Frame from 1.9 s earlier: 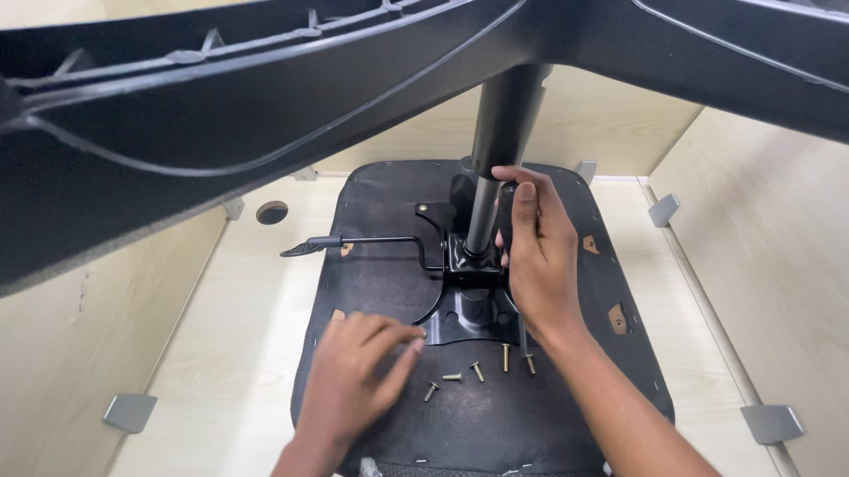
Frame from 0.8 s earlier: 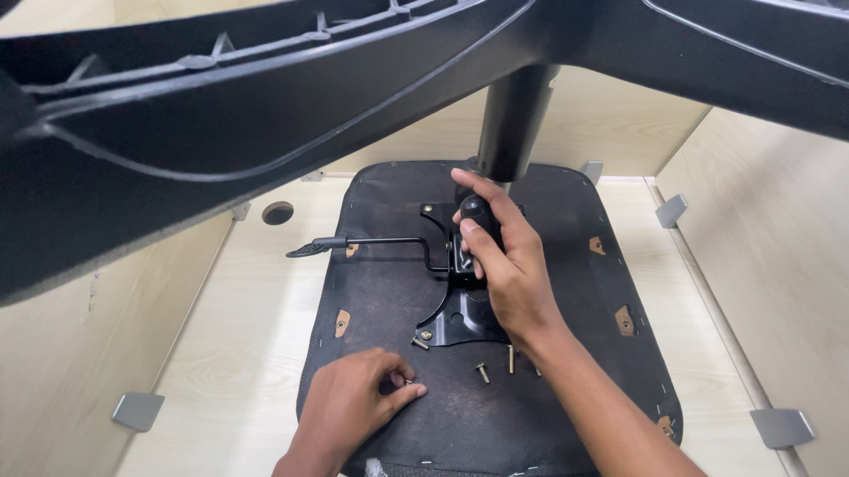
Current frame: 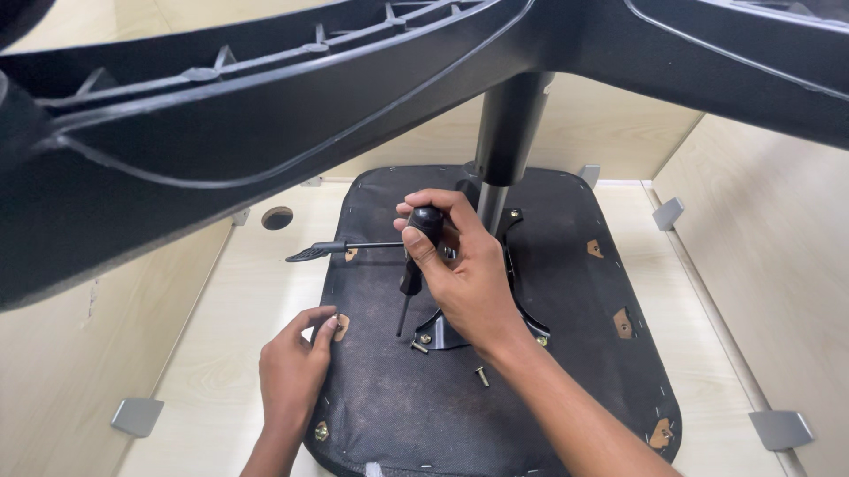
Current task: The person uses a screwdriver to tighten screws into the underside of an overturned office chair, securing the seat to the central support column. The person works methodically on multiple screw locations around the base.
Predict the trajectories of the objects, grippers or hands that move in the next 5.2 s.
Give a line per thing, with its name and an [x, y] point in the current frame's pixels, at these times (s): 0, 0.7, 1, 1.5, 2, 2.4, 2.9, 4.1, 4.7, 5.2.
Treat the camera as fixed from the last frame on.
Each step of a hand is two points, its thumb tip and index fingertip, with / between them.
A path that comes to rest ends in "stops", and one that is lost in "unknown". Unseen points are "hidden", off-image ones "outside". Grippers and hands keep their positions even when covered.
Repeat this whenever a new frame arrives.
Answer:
black-handled screwdriver: [414, 268] [380, 258] [356, 262] [344, 264] [343, 265] [339, 265] [333, 266] [329, 271] [317, 273] [323, 271]
left hand: [333, 321]/[331, 312] [342, 323]/[333, 313] [345, 330]/[334, 319] [345, 328]/[340, 320] [347, 329]/[340, 316] [347, 328]/[339, 319] [346, 331]/[338, 319] [352, 329]/[340, 317] [348, 330]/[338, 320] [378, 336]/[308, 296]
right hand: [403, 231]/[406, 206] [368, 220]/[371, 195] [344, 229]/[348, 202] [328, 232]/[331, 209] [322, 236]/[327, 210] [319, 237]/[320, 206] [311, 242]/[305, 210] [305, 252]/[301, 226] [290, 239]/[266, 212] [309, 239]/[290, 214]

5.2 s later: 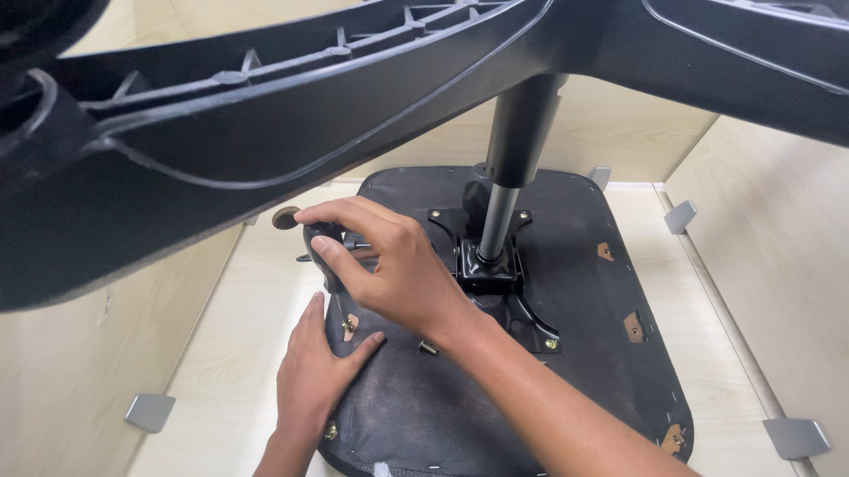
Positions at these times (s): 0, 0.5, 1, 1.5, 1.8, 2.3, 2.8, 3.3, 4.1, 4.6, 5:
black-handled screwdriver: [332, 273] [333, 272] [334, 273] [333, 278] [336, 280] [346, 284] [353, 284] [353, 271] [347, 271] [342, 274] [337, 273]
short metal screw: [348, 326] [349, 323] [347, 324] [350, 326] [355, 326] [364, 326] [367, 321] [365, 317] [354, 321] [350, 324] [345, 325]
right hand: [318, 242]/[299, 217] [323, 242]/[295, 214] [307, 258]/[306, 222] [307, 266]/[303, 232] [319, 253]/[298, 222] [328, 274]/[319, 235] [332, 274]/[320, 244] [349, 255]/[321, 219] [345, 260]/[326, 220] [318, 253]/[327, 226] [321, 243]/[313, 215]

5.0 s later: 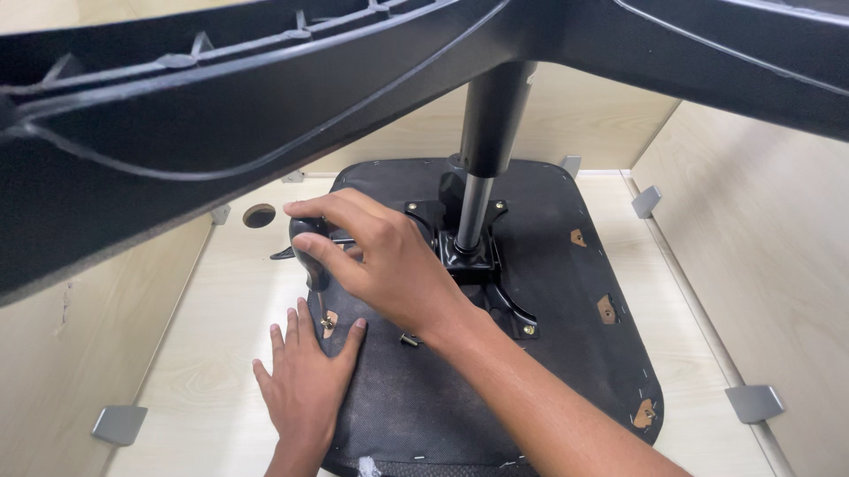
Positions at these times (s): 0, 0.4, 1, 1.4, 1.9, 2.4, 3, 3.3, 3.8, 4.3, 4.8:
right hand: [298, 240]/[289, 212] [292, 232]/[275, 208] [285, 253]/[288, 225] [298, 238]/[268, 207] [279, 233]/[263, 206] [295, 247]/[279, 222] [286, 242]/[273, 217] [295, 256]/[291, 232] [300, 250]/[293, 225] [300, 231]/[275, 204] [302, 229]/[275, 204]

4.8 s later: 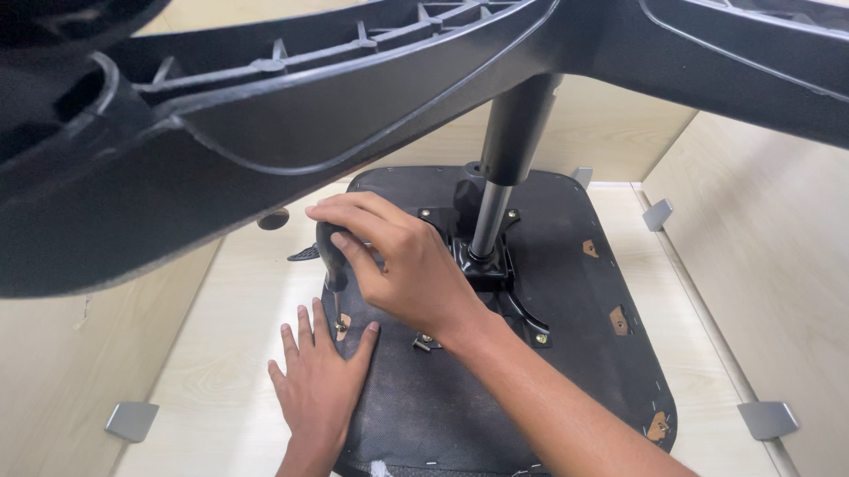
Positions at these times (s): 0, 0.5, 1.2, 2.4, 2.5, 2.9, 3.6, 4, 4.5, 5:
right hand: [327, 232]/[302, 207] [326, 256]/[327, 235] [319, 238]/[302, 207] [315, 238]/[302, 212] [317, 248]/[322, 228] [317, 252]/[314, 233] [307, 252]/[310, 229] [325, 246]/[300, 217] [314, 240]/[308, 212] [315, 241]/[302, 214]

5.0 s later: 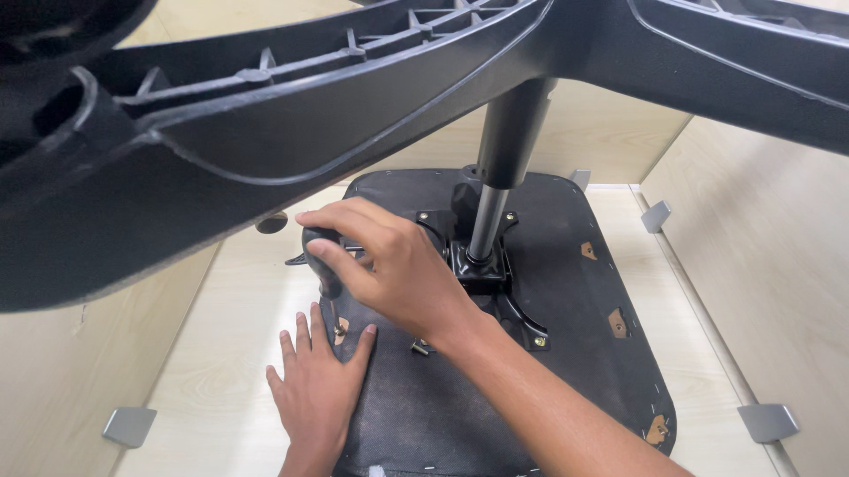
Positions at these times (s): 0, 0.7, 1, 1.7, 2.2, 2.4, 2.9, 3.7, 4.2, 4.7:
right hand: [309, 245]/[297, 219] [300, 260]/[307, 233] [311, 244]/[286, 216] [306, 267]/[303, 239] [303, 266]/[298, 242] [297, 251]/[281, 222] [296, 277]/[278, 243] [315, 253]/[299, 226] [305, 255]/[306, 230] [304, 257]/[306, 239]

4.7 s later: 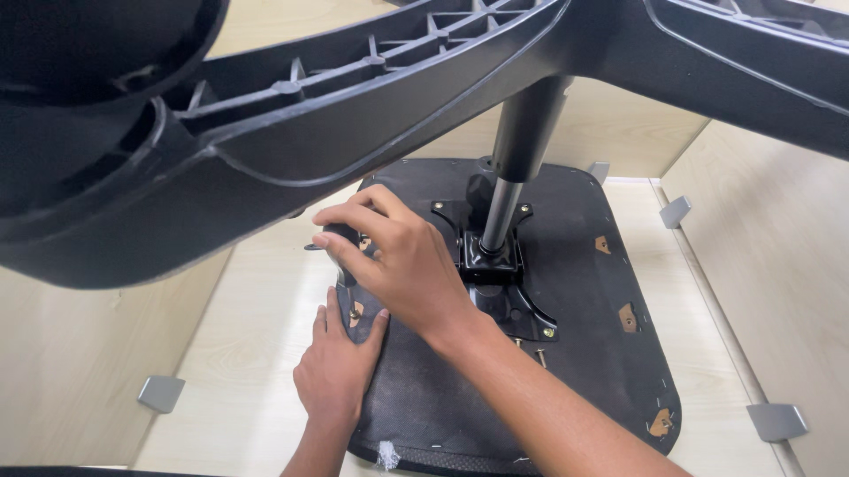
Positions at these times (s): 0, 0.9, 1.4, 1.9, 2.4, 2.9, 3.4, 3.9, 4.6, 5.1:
right hand: [323, 242]/[324, 225] [322, 237]/[319, 219] [333, 242]/[312, 200] [324, 256]/[326, 211] [324, 254]/[326, 232] [332, 252]/[328, 234] [320, 255]/[327, 206] [328, 253]/[315, 225] [327, 236]/[310, 201] [321, 247]/[309, 222]

